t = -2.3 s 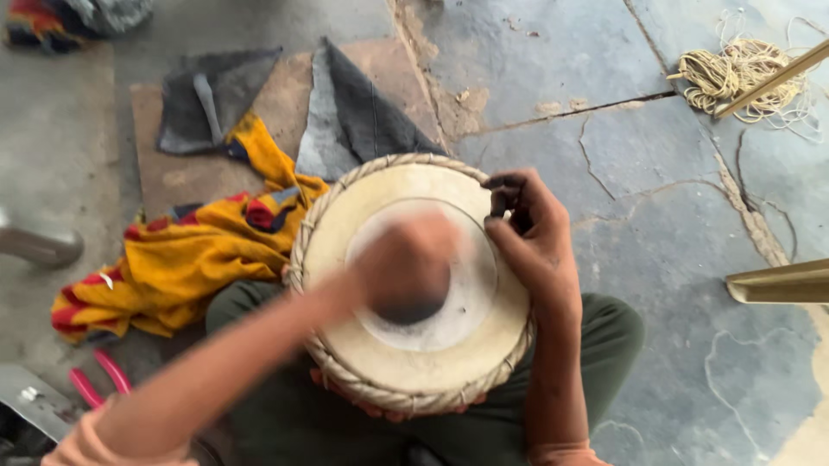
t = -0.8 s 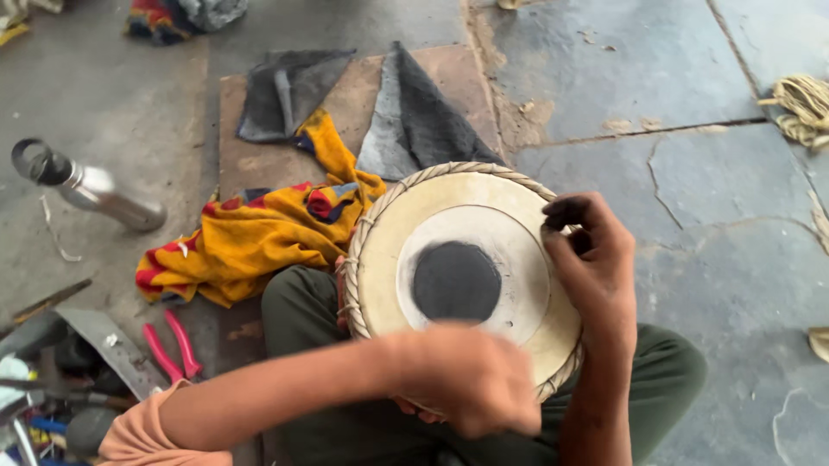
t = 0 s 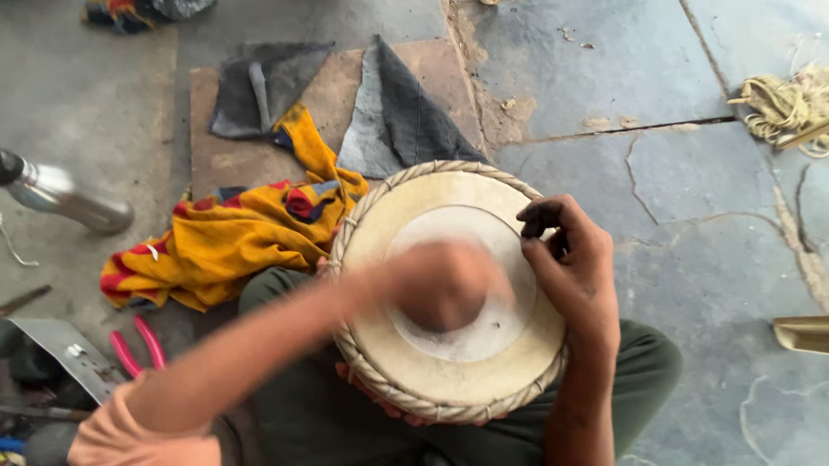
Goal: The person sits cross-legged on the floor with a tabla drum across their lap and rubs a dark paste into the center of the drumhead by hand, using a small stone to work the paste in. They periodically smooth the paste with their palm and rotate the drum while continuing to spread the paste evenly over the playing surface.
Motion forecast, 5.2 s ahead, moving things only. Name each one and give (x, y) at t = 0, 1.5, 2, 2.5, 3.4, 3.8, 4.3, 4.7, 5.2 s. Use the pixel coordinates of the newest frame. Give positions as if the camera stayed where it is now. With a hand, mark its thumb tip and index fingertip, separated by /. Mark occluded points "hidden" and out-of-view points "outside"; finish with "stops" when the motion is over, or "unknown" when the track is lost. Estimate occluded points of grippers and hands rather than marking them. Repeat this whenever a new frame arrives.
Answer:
tabla drum with cream head and black center: (451, 290) (463, 276) (458, 284) (456, 293) (458, 289) (456, 283) (455, 283) (453, 279) (450, 290)
left hand: (473, 310)/(487, 308) (432, 238)/(429, 227) (473, 353)/(458, 337) (502, 386)/(520, 386) (464, 225)/(479, 206) (449, 286)/(456, 273) (486, 368)/(487, 357) (495, 260)/(487, 252) (437, 329)/(431, 332)
right hand: (533, 244)/(529, 221) (563, 243)/(571, 226) (554, 244)/(557, 225) (549, 242)/(550, 223) (571, 238)/(578, 207) (558, 240)/(562, 215) (554, 244)/(560, 215) (557, 246)/(565, 213) (545, 249)/(543, 217)

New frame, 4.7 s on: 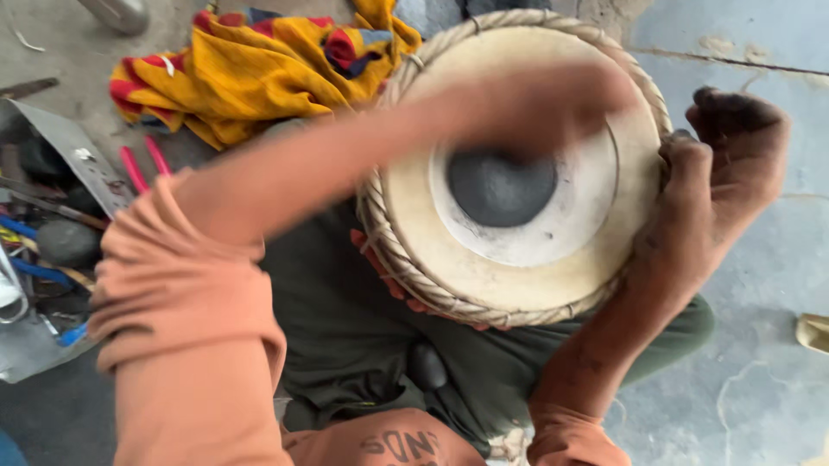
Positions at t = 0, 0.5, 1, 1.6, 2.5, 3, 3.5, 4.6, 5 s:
tabla drum with cream head and black center: (518, 168) (513, 179) (531, 180) (541, 180) (545, 187) (546, 180) (545, 178) (559, 176) (564, 171)
small dark rubbing stone: hidden hidden (455, 125) (533, 208) hidden hidden hidden hidden hidden
left hand: (587, 153)/(581, 141) (492, 215)/(487, 216) (472, 112)/(452, 101) (454, 164)/(479, 96) (474, 129)/(455, 40) (473, 130)/(451, 46) (460, 116)/(441, 55) (477, 242)/(427, 172) (486, 240)/(439, 173)
right hand: (682, 151)/(716, 109) (671, 150)/(689, 105) (511, 209)/(536, 142) (515, 194)/(560, 153) (471, 145)/(484, 134) (442, 262)/(444, 255) (469, 225)/(448, 199) (523, 105)/(536, 105) (539, 5)/outside

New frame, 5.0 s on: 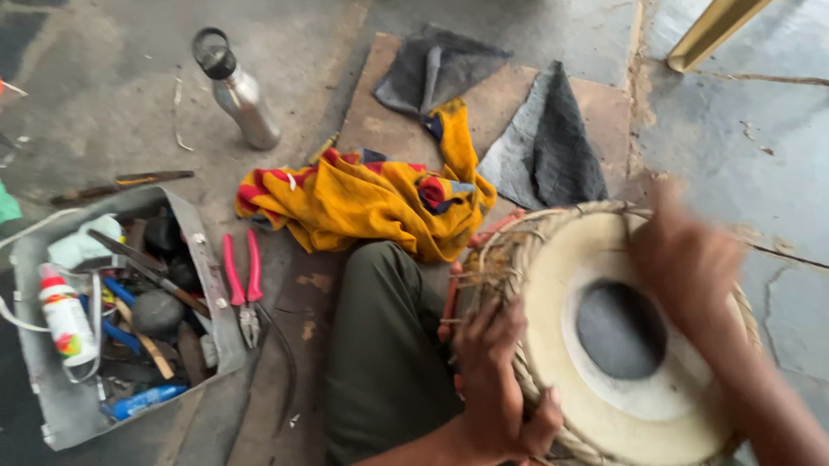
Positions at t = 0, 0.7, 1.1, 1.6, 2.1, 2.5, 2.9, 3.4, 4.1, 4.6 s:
tabla drum with cream head and black center: (632, 339) (625, 346) (628, 341) (635, 343) (632, 335) (625, 343) (608, 350) (581, 338) (585, 329) (579, 339)
left hand: (559, 392)/(526, 323) (541, 393)/(538, 338) (542, 374)/(540, 318) (534, 385)/(512, 335) (550, 371)/(519, 323) (541, 376)/(519, 338) (508, 395)/(521, 364) (508, 397)/(541, 370) (634, 413)/(686, 350) (627, 400)/(682, 351)
right hand: (618, 205)/(640, 189) (600, 305)/(619, 285) (651, 268)/(663, 273) (628, 299)/(649, 308) (595, 302)/(618, 301) (635, 266)/(652, 255) (724, 213)/(753, 197) (799, 346)/(772, 333) (782, 324)/(753, 327) outside

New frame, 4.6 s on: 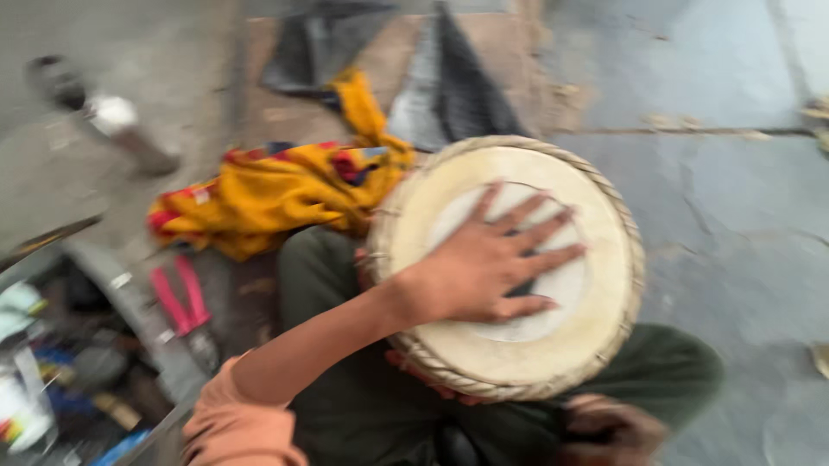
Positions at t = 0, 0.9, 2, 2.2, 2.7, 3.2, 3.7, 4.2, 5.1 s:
tabla drum with cream head and black center: (508, 267) (528, 270) (515, 282) (510, 284) (503, 276) (514, 260) (505, 265) (497, 264) (498, 264)
left hand: (552, 306)/(588, 247) (459, 373)/(410, 317) (430, 386)/(372, 298) (424, 372)/(369, 298) (433, 364)/(388, 309) (428, 344)/(415, 331) (423, 347)/(404, 333) (424, 342)/(400, 329) (435, 344)/(410, 328)
right hand: (545, 448)/(566, 417) (569, 370)/(605, 335) (533, 388)/(558, 350) (532, 377)/(556, 337) (550, 371)/(588, 324) (491, 378)/(540, 311) (487, 350)/(529, 293) (443, 304)/(441, 238) (413, 383)/(411, 301)

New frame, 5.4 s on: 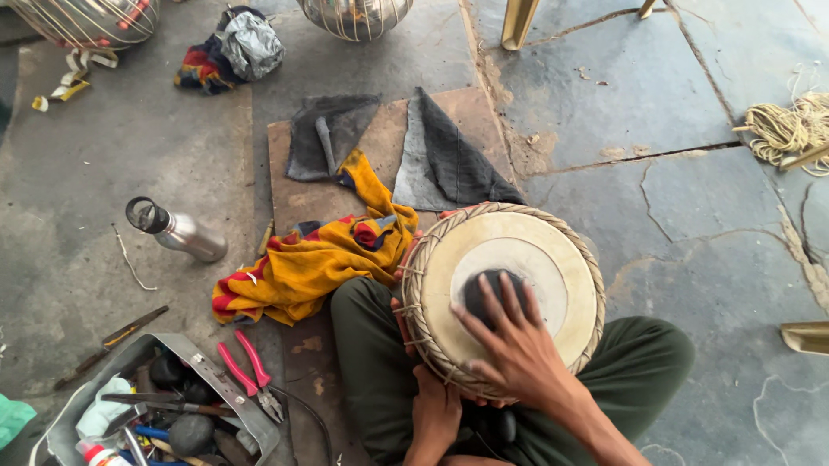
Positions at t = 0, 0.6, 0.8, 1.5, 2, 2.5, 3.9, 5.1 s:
smooth black oval stone: (506, 425) (512, 452) (518, 447) (536, 427) (549, 414) (509, 359) (486, 339) (561, 192)
left hand: (454, 372)/(434, 358) (449, 386)/(425, 366) (420, 381)/(393, 354) (531, 309)/(517, 246) (541, 377)/(550, 329) (495, 376)/(494, 338) (502, 397)/(447, 323) (512, 369)/(457, 301)
right hand: (462, 376)/(453, 313) (495, 447)/(494, 422) (490, 441)/(488, 421) (487, 432)/(486, 391) (553, 405)/(517, 393) (491, 376)/(533, 321) (483, 316)/(477, 293) (536, 198)/(545, 195)

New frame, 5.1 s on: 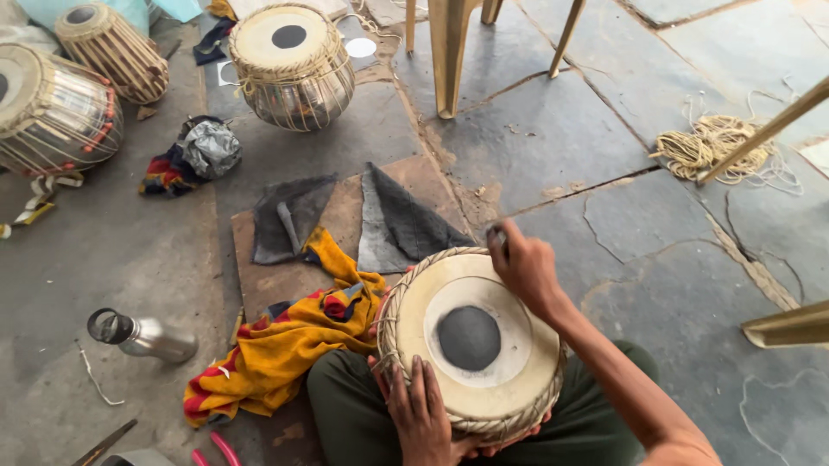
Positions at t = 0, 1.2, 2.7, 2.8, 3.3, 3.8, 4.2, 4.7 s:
smooth black oval stone: (499, 241) hidden hidden hidden hidden hidden (484, 252) (424, 361)
left hand: (497, 421)/(429, 360) (484, 414)/(420, 366) (498, 414)/(424, 373) (498, 409)/(425, 372) (495, 415)/(423, 389) (483, 439)/(401, 392) (482, 454)/(431, 388) (443, 363)/(415, 339)
right hand: (480, 249)/(488, 245) (435, 361)/(438, 352) (481, 284)/(486, 280) (492, 264)/(498, 260) (432, 338)/(437, 331) (445, 306)/(451, 301) (478, 266)/(483, 262) (528, 327)/(529, 304)

